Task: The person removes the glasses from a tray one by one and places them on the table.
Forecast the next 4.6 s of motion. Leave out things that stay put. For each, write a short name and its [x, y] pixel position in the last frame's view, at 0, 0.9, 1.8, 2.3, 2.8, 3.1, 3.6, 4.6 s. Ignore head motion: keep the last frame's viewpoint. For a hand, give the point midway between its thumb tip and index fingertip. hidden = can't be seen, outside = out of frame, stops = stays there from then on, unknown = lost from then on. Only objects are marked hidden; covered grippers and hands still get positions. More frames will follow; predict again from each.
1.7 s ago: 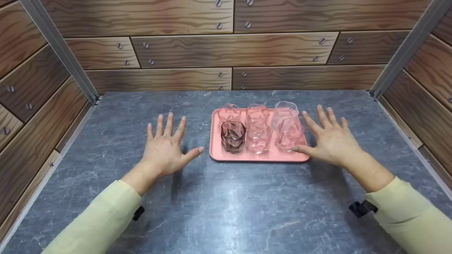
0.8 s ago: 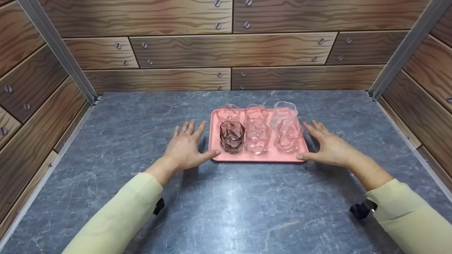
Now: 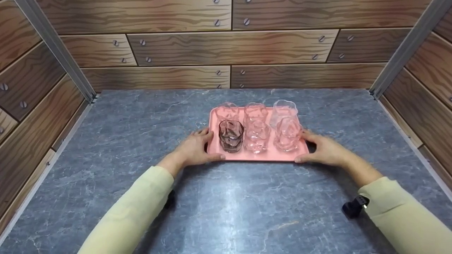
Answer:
pink plastic tray: [258, 135] [258, 135] [250, 145] [246, 153] stops
dark smoky glass: [231, 135] [231, 136] [222, 147] [218, 155] stops
pink-tinted textured glass: [227, 115] [228, 115] [220, 124] [214, 132] stops
clear textured glass: [256, 137] [257, 137] [249, 148] [245, 156] stops
clear textured glass: [256, 114] [255, 114] [248, 124] [244, 131] stops
left hand: [225, 146] [225, 149] [216, 164] [211, 172] [211, 172] [210, 172] [212, 162] [226, 152]
right hand: [302, 148] [300, 152] [295, 164] [293, 172] [292, 166] stops

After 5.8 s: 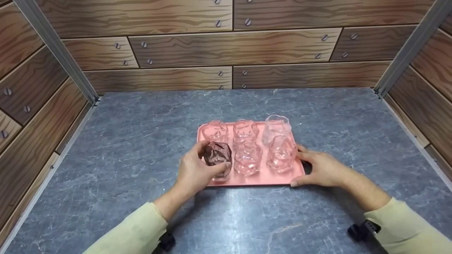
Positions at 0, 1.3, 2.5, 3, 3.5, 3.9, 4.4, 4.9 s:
dark smoky glass: [218, 160] [174, 108] [185, 116] stops
left hand: [227, 155] [183, 106] [193, 113] [192, 113] [191, 112] [188, 104] [217, 120] [222, 131]

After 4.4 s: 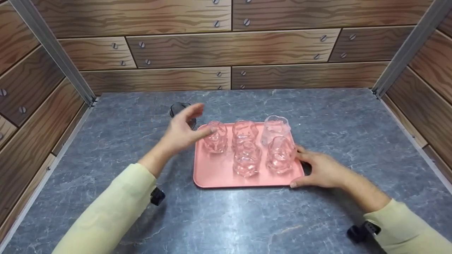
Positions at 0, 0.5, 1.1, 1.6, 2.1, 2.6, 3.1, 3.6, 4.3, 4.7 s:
pink-tinted textured glass: [215, 138] [215, 138] [214, 137] [214, 137] [214, 137] [214, 139] [212, 143] [189, 126] [156, 104] [148, 103]
left hand: [216, 121] [221, 132] [223, 135] [224, 133] [223, 134] [223, 136] [221, 138] [200, 124] [169, 102] [157, 99]

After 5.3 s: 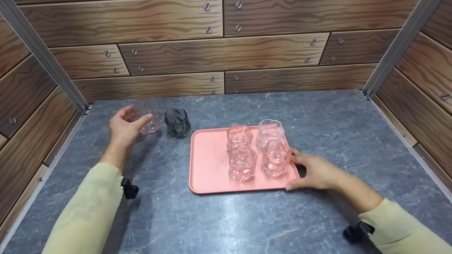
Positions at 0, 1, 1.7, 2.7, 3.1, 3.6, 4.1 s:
pink-tinted textured glass: [145, 118] [151, 128] stops
left hand: [152, 115] [157, 124] [159, 124] [154, 119] [186, 125] [233, 149] [251, 160]

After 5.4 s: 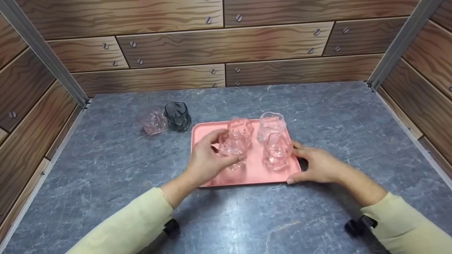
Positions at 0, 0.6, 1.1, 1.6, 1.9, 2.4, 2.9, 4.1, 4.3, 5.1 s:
clear textured glass: [232, 149] [191, 128] [172, 128] [171, 134] [173, 137] [174, 139] stops
left hand: [242, 147] [201, 125] [181, 124] [181, 131] [182, 133] [185, 134] [185, 135] [183, 134] [180, 129] [239, 126]

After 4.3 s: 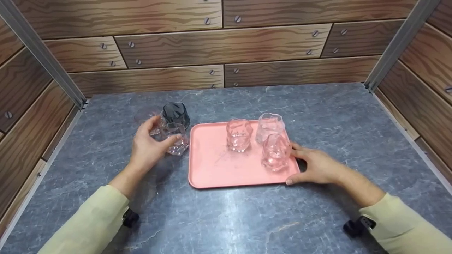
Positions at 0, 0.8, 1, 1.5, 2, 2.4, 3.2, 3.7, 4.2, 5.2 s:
clear textured glass: [239, 135] [239, 135] [239, 135] [239, 135] [239, 137] [236, 140] [193, 129] [152, 128] [131, 135] [140, 142]
left hand: [179, 130] [238, 127] [246, 129] [251, 132] [252, 135] [250, 138] [210, 128] [170, 126] [148, 132] [157, 138]

